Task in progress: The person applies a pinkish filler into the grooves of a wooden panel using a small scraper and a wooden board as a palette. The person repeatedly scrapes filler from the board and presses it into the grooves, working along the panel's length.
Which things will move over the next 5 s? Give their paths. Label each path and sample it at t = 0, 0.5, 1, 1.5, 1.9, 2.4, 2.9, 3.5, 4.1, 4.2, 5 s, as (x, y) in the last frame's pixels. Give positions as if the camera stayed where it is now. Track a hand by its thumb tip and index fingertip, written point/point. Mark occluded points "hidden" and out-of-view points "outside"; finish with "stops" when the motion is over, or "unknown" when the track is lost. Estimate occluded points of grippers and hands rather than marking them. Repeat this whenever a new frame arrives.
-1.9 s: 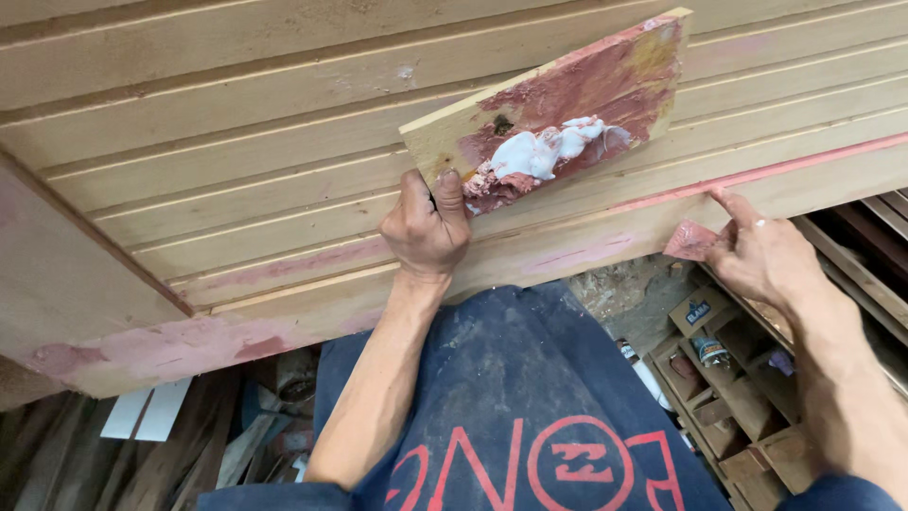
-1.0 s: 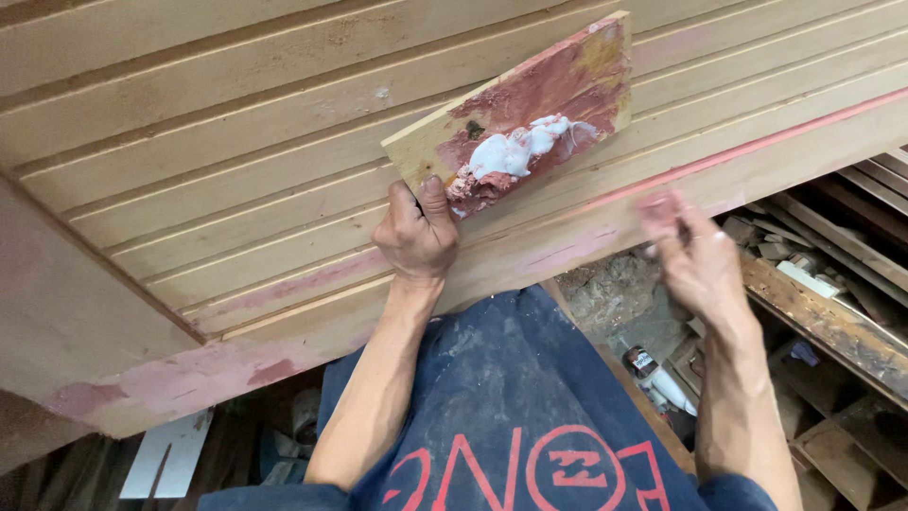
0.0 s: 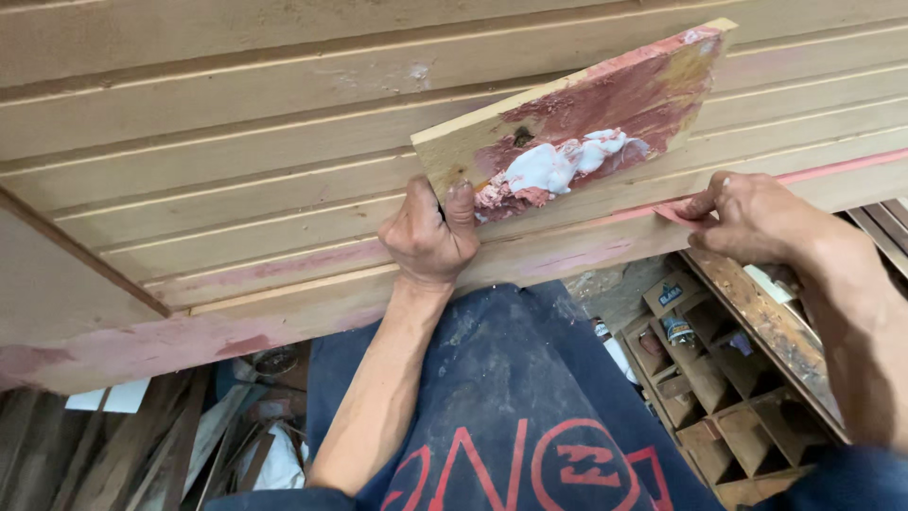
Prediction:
wooden palette board with filler: (575, 125) (581, 128) (560, 139) (553, 141) (552, 129) (565, 127) (562, 124) (571, 124) (562, 140) (561, 141) (556, 173)
small pink-stained scraper: (685, 220) (695, 221) (579, 215) (581, 242) (707, 226) (675, 224) (708, 219) (708, 253) (628, 257) (566, 268) (609, 290)
left hand: (467, 180)/(441, 174) (473, 181)/(443, 170) (466, 181)/(451, 194) (463, 174)/(446, 190) (457, 167)/(439, 181) (460, 169)/(440, 168) (458, 164)/(436, 170) (465, 164)/(441, 166) (460, 181)/(437, 184) (460, 186)/(437, 195) (483, 215)/(461, 221)
right hand: (696, 240)/(687, 219) (693, 250)/(694, 210) (575, 241)/(577, 213) (575, 255)/(569, 231) (705, 254)/(707, 222) (675, 248)/(668, 217) (715, 249)/(706, 219) (707, 267)/(704, 240) (638, 260)/(663, 211) (582, 278)/(600, 229) (610, 293)/(605, 260)

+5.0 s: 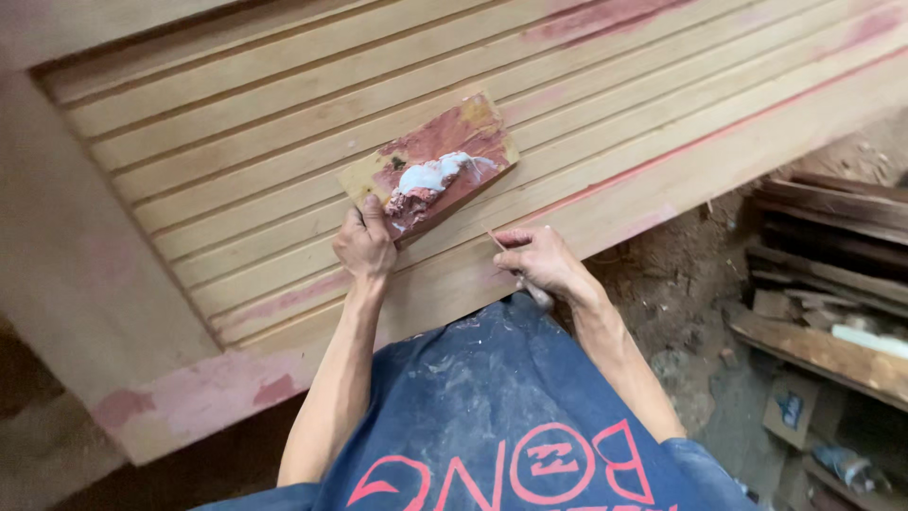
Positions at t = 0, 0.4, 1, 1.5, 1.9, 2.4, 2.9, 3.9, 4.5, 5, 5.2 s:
wooden palette board with filler: (430, 168) (432, 166) (431, 160) (414, 142) (419, 139) (419, 134) (423, 135) (418, 128) (427, 141) stops
small pink-stained scraper: (511, 258) (478, 216) (462, 200) (550, 209) (543, 205) (546, 207) (563, 203) (527, 214) (583, 239) (528, 249) (475, 268)
left hand: (375, 194)/(378, 216) (370, 190)/(375, 203) (374, 182)/(378, 194) (363, 179)/(355, 184) (365, 182)/(351, 179) (362, 175)/(349, 174) (361, 175)/(348, 176) (362, 172)/(357, 181) (369, 179)/(354, 173) stops
right hand: (507, 256)/(503, 236) (484, 238)/(472, 210) (457, 214)/(453, 206) (545, 225)/(546, 204) (545, 223)/(543, 202) (547, 213)/(550, 201) (566, 223)/(564, 198) (525, 234)/(526, 213) (584, 235)/(586, 205) (529, 238)/(549, 205) (482, 259)/(493, 220)

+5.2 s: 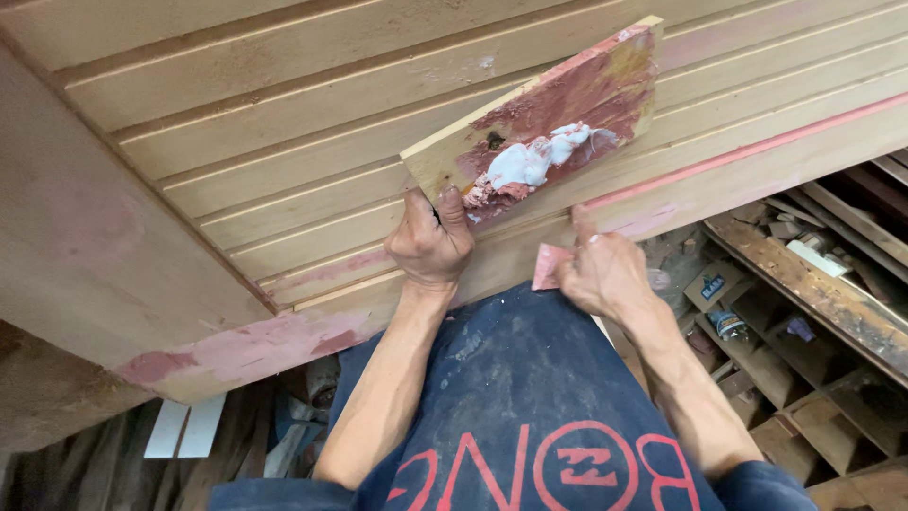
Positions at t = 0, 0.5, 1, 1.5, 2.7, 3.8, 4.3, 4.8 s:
wooden palette board with filler: (539, 125) (539, 118) (542, 133) (536, 122) (541, 83) (545, 77) (543, 75) (556, 85)
small pink-stained scraper: (559, 268) (613, 219) (562, 199) (652, 206) (652, 185) (576, 198) (626, 185) (617, 214)
left hand: (453, 184)/(426, 168) (449, 180)/(434, 180) (458, 178)/(440, 169) (458, 167)/(447, 185) (457, 145)/(439, 159) (463, 137)/(445, 157) (459, 136)/(441, 159) (464, 141)/(444, 156)
right hand: (572, 261)/(582, 204) (616, 243)/(610, 196) (558, 219)/(555, 189) (637, 228)/(626, 188) (649, 205)/(645, 183) (574, 223)/(564, 186) (637, 210)/(606, 184) (590, 227)/(555, 186)

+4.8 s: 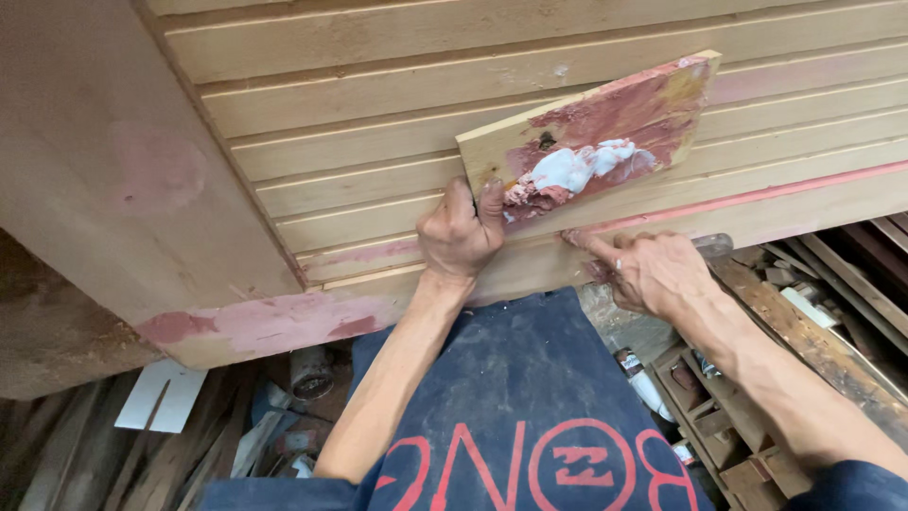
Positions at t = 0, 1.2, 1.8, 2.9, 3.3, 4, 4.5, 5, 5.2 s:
wooden palette board with filler: (590, 142) (570, 150) (580, 152) (575, 151) (576, 149) (561, 158) (548, 148) (527, 152) (525, 150)
small pink-stained scraper: (624, 261) (682, 229) (674, 230) (684, 227) (671, 227) (669, 254) (548, 276) (615, 230) (582, 213)
left hand: (498, 181)/(474, 192) (490, 189)/(465, 204) (494, 186)/(466, 187) (488, 189)/(458, 189) (489, 190)/(463, 183) (478, 195)/(451, 192) (473, 191)/(448, 199) (453, 182)/(438, 205) (447, 174)/(434, 189)
right hand: (597, 271)/(569, 228) (680, 246)/(682, 223) (671, 247)/(669, 230) (693, 251)/(694, 235) (685, 248)/(671, 227) (687, 252)/(700, 206) (565, 271)/(575, 221) (615, 251)/(612, 205) (584, 234)/(575, 206)

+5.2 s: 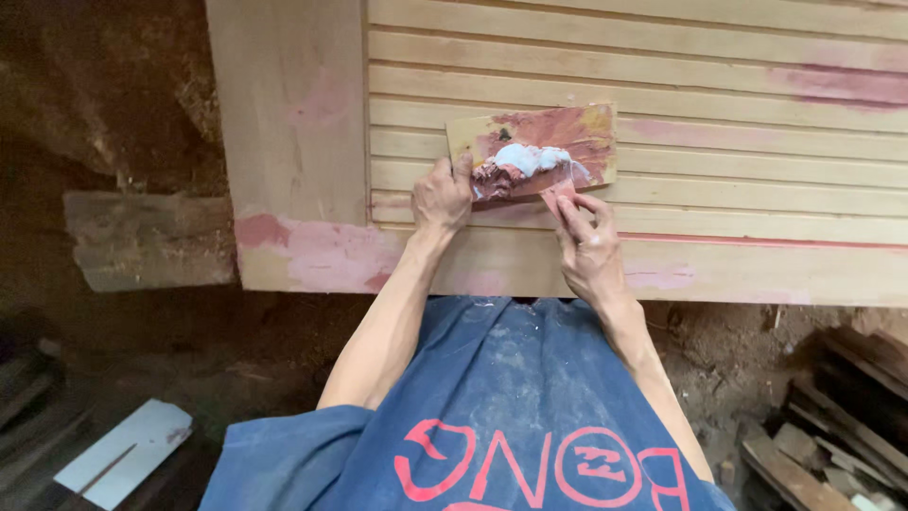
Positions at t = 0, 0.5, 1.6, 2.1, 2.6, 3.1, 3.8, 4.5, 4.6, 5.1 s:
wooden palette board with filler: (532, 153) (541, 154) (571, 118) (576, 113) (573, 117) (573, 118) (565, 102) (569, 115) (568, 118) (573, 131)
small pink-stained scraper: (565, 206) (573, 196) (592, 226) (595, 229) (624, 235) (613, 233) (565, 219) (586, 243) (593, 241) (679, 265)
left hand: (468, 151)/(454, 171) (472, 150)/(460, 172) (493, 127)/(473, 133) (498, 123)/(475, 129) (499, 127)/(476, 121) (496, 127)/(473, 127) (494, 117)/(472, 125) (493, 122)/(472, 117) (492, 123)/(470, 118) (496, 128)/(473, 136)
right hand: (563, 228)/(560, 196) (572, 213)/(567, 196) (591, 243)/(592, 226) (591, 236)/(591, 233) (627, 253)/(629, 236) (616, 240)/(605, 230) (562, 229)/(553, 210) (585, 258)/(544, 212) (583, 254)/(548, 216) (674, 258)/(668, 239)

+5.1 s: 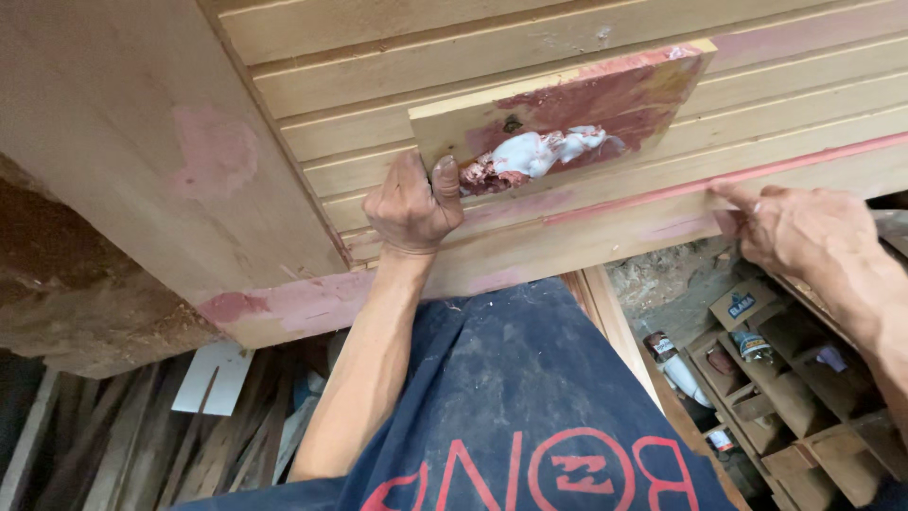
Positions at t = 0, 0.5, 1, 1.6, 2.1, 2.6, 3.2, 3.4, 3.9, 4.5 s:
wooden palette board with filler: (560, 121) (561, 110) (506, 130) (501, 120) (507, 127) (514, 126) (532, 122) (519, 126) (390, 154) (376, 193)
small pink-stained scraper: (738, 224) (590, 236) (552, 254) (550, 243) (578, 238) (522, 258) (639, 244) (621, 249) (586, 231) (607, 201)
left hand: (450, 156)/(425, 162) (457, 150)/(435, 156) (420, 152)/(416, 155) (415, 145)/(404, 154) (429, 160)/(412, 156) (436, 158)/(417, 165) (446, 142)/(431, 150) (433, 139)/(424, 147) (322, 199)/(352, 208) (332, 266)/(348, 232)
right hand: (730, 218)/(719, 185) (601, 253)/(585, 215) (549, 269)/(544, 240) (541, 255)/(537, 226) (579, 261)/(565, 232) (514, 263)/(509, 241) (627, 257)/(630, 226) (605, 241)/(612, 214) (581, 249)/(589, 223) (597, 197)/(592, 199)

